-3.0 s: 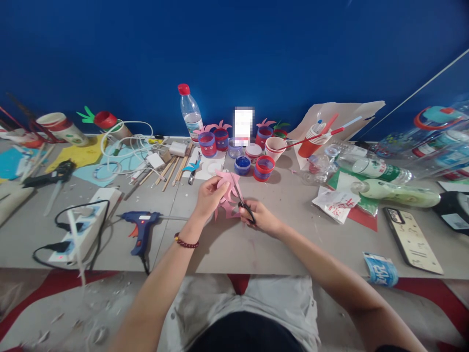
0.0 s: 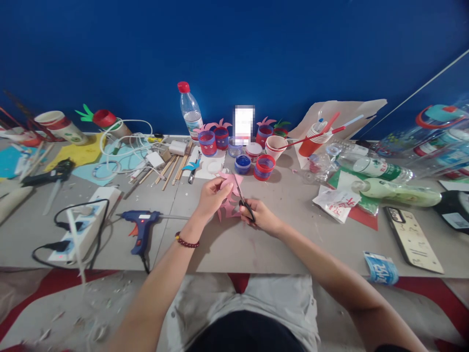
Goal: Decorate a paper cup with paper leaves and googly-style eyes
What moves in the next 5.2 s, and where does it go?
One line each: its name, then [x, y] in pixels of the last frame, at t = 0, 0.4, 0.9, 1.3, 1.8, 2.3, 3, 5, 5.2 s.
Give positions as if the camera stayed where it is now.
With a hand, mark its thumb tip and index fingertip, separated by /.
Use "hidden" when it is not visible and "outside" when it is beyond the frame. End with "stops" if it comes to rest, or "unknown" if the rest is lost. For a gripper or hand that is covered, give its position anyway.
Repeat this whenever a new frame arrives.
black-handled scissors: [243, 202] [243, 203] [243, 202] [248, 197] [256, 184] [259, 189] hidden [258, 192] [258, 192]
pink paper leaf cutout: [228, 182] [228, 182] [228, 182] [218, 176] [208, 176] [217, 180] [224, 182] [233, 184] [233, 186]
pink paper scraps: [230, 207] [230, 207] [230, 207] [230, 207] [230, 207] [230, 207] [231, 201] hidden [323, 310]
left hand: [234, 184]/[223, 195] [234, 184]/[224, 195] [235, 184]/[225, 194] [222, 179]/[216, 189] [212, 174]/[208, 183] [216, 176]/[215, 181] [229, 185]/[223, 192] [236, 190]/[233, 180] [236, 193]/[236, 182]
right hand: [237, 206]/[243, 213] [237, 205]/[244, 214] [237, 205]/[243, 214] [241, 202]/[245, 209] [251, 193]/[259, 199] [266, 195]/[268, 197] [246, 196]/[248, 187] unknown

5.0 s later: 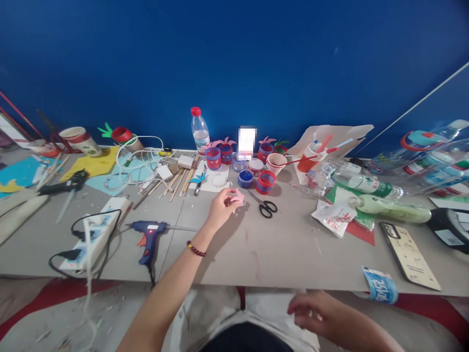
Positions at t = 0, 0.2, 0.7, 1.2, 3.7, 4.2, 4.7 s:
red paper cup with blue stripe: [265, 182] [265, 182] [266, 189] [244, 209] hidden [231, 192] [227, 188]
blue hot glue gun: [150, 236] [150, 236] [150, 236] [150, 236] [120, 238] [82, 219] [251, 173]
left hand: [240, 203]/[237, 193] [241, 206]/[240, 196] [244, 203]/[237, 187] [245, 206]/[248, 192] unknown

